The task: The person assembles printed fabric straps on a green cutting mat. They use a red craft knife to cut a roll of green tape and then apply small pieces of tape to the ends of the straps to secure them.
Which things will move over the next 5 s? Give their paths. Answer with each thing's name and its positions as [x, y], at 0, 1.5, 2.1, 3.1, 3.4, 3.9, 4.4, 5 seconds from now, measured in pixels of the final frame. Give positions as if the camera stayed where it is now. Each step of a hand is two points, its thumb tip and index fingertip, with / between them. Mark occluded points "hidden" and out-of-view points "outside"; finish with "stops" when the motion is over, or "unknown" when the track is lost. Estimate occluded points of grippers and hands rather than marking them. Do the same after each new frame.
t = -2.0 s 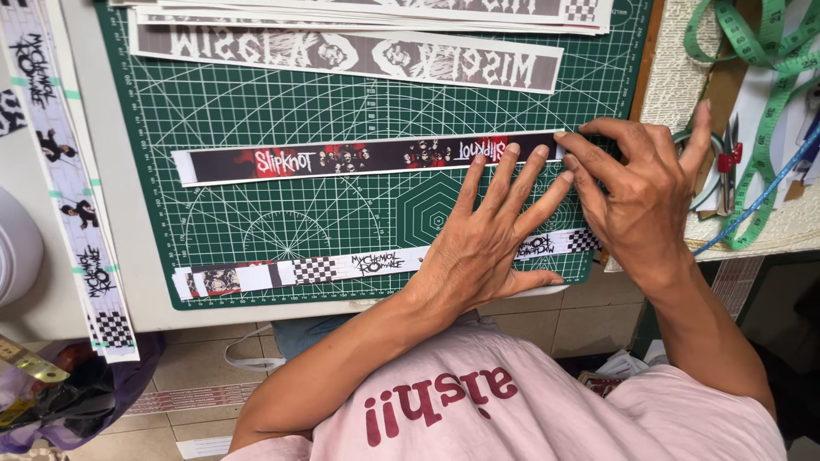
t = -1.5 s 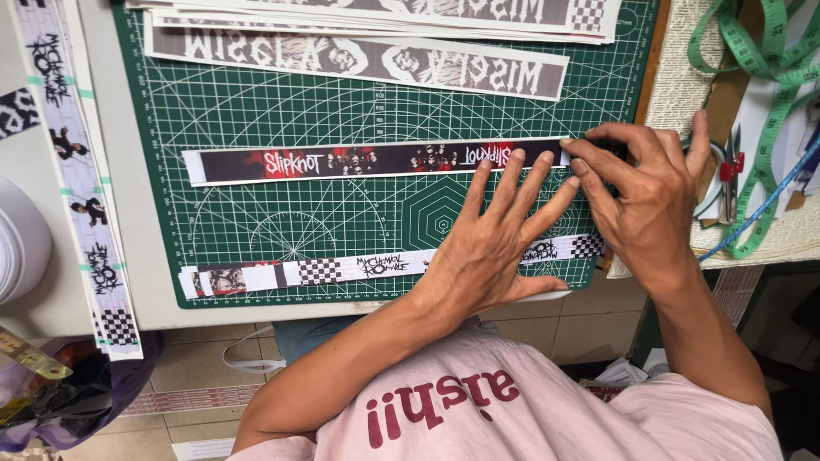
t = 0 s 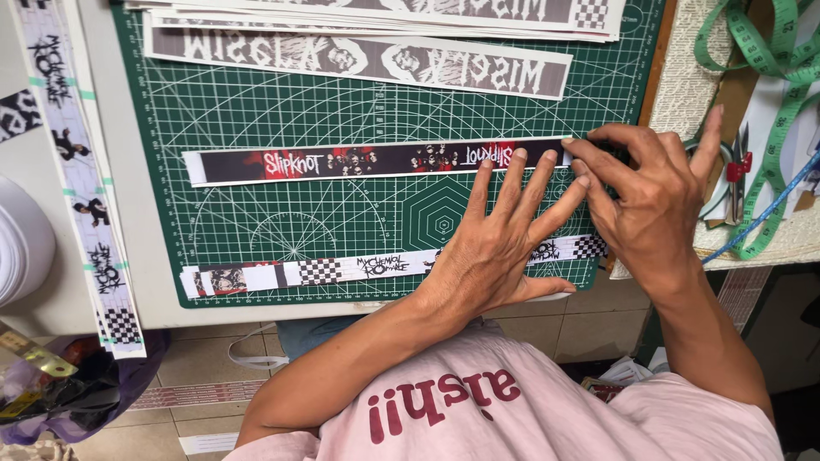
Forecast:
left hand: [578, 292]/[583, 180] [582, 287]/[580, 174] [519, 265]/[501, 161] [308, 259]/[188, 185] [293, 260]/[163, 185] [289, 264]/[169, 188] [287, 301]/[186, 210] [364, 357]/[289, 242]
right hand: [578, 166]/[575, 153] [590, 179]/[574, 154] [611, 157]/[598, 133] [628, 170]/[613, 146] [593, 161]/[586, 143] [603, 162]/[594, 140] [605, 157]/[603, 138] [357, 253]/[370, 219]

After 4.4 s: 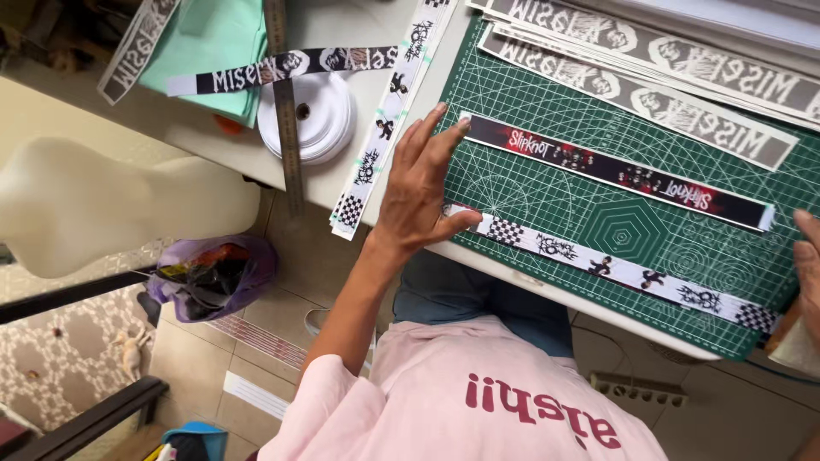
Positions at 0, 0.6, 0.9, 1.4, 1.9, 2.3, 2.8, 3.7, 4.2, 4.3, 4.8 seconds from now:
small green tape piece: hidden [540, 166] [545, 175] [560, 180] [549, 67] [485, 72] [484, 77] [481, 89] [479, 90] [478, 91] [471, 89]
left hand: [485, 218]/[458, 123] [543, 274]/[537, 163] [542, 277]/[538, 168] [539, 259]/[532, 166] [516, 215]/[494, 137] [523, 226]/[505, 139] [524, 229]/[505, 139] [523, 232]/[504, 142] [523, 231]/[502, 141] stops
right hand: [774, 228]/[778, 211] [586, 187]/[608, 167] [563, 193]/[589, 169] [562, 191]/[594, 166] [549, 87]/[551, 59] [491, 79]/[493, 66] [486, 87]/[495, 69] [485, 96]/[494, 80] [483, 98]/[494, 82] [482, 100]/[492, 80] [477, 93]/[481, 72]

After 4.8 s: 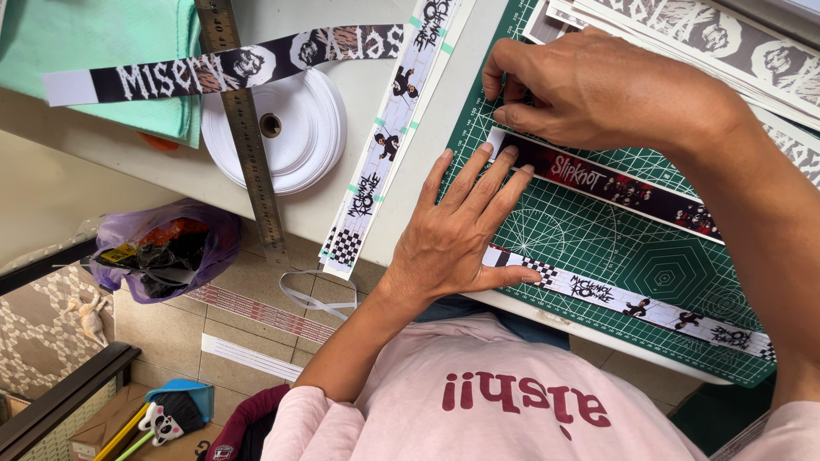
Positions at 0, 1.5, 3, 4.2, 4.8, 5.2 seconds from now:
left hand: [545, 282]/[525, 170] [543, 279]/[524, 170] [544, 276]/[523, 166] [547, 278]/[512, 185] stops
right hand: [502, 114]/[506, 84] [506, 127]/[505, 88] [502, 132]/[502, 80] [549, 171]/[515, 144] [560, 172]/[514, 144] [556, 170]/[514, 146]

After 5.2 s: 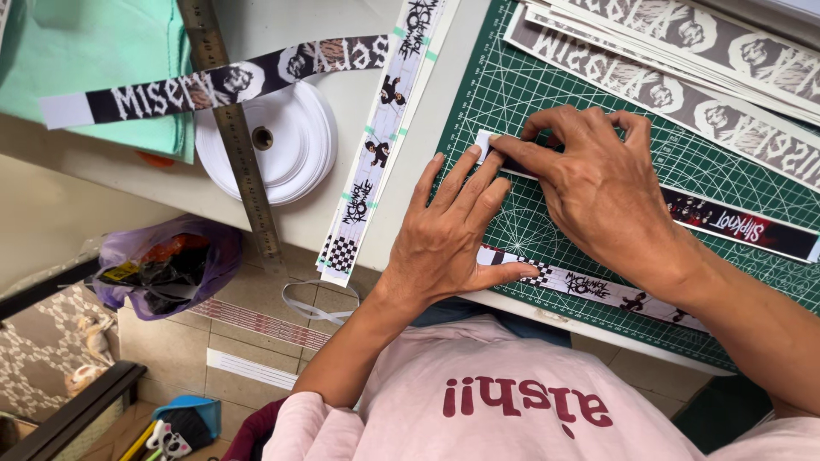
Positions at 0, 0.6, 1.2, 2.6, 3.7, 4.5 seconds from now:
small green tape piece: hidden hidden hidden hidden [561, 248] [543, 236]
left hand: [539, 274]/[500, 184] [537, 274]/[499, 185] [537, 276]/[498, 185] [512, 242]/[501, 184] [469, 227]/[438, 182] [507, 244]/[478, 190]
right hand: [542, 166]/[498, 144] [540, 167]/[497, 145] [539, 167]/[497, 142] [572, 217]/[568, 192] [560, 250]/[596, 237] [544, 241]/[568, 216]

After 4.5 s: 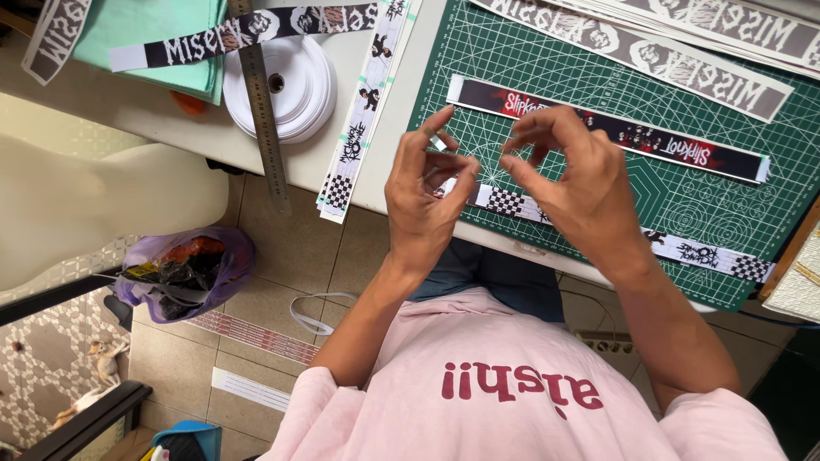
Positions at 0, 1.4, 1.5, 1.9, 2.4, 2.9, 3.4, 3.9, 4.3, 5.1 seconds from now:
small green tape piece: [504, 154] [464, 66] [463, 68] [456, 76] [456, 76] [456, 76] hidden hidden hidden hidden
small green tape piece: [437, 142] [410, 132] [410, 132] [411, 137] [414, 138] [410, 144] [404, 153] stops
left hand: [476, 167]/[447, 111] [464, 152]/[424, 109] [464, 152]/[424, 109] [466, 153]/[428, 110] [468, 155]/[431, 112] [464, 164]/[430, 120] [451, 166]/[419, 125] stops
right hand: [505, 159]/[522, 132] [472, 81]/[477, 65] [471, 83]/[476, 66] [463, 85]/[472, 68] stops

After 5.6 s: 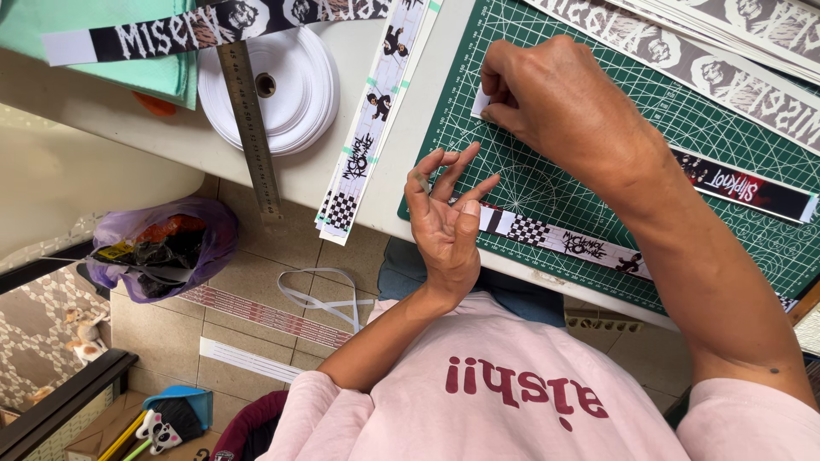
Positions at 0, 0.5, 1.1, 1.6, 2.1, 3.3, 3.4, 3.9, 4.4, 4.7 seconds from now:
small green tape piece: [420, 181] [418, 182] [421, 184] [436, 202] [484, 268] [763, 259] [780, 220] [651, 113] [625, 118] [627, 123]
left hand: [474, 201]/[440, 152] [473, 200]/[440, 152] [475, 202]/[443, 152] [494, 227]/[463, 170] [503, 332]/[470, 220] [609, 280]/[636, 218] [618, 280]/[649, 218] [631, 287]/[640, 193] [624, 282]/[631, 187] [629, 286]/[633, 189]
right hand: [482, 106]/[493, 87] [483, 111]/[491, 90] [486, 116]/[490, 93] [597, 143]/[593, 152] [537, 251]/[560, 223] [762, 263]/[812, 242] [772, 229]/[810, 197] [656, 127]/[660, 101] [641, 131]/[643, 106] [642, 134]/[639, 108]

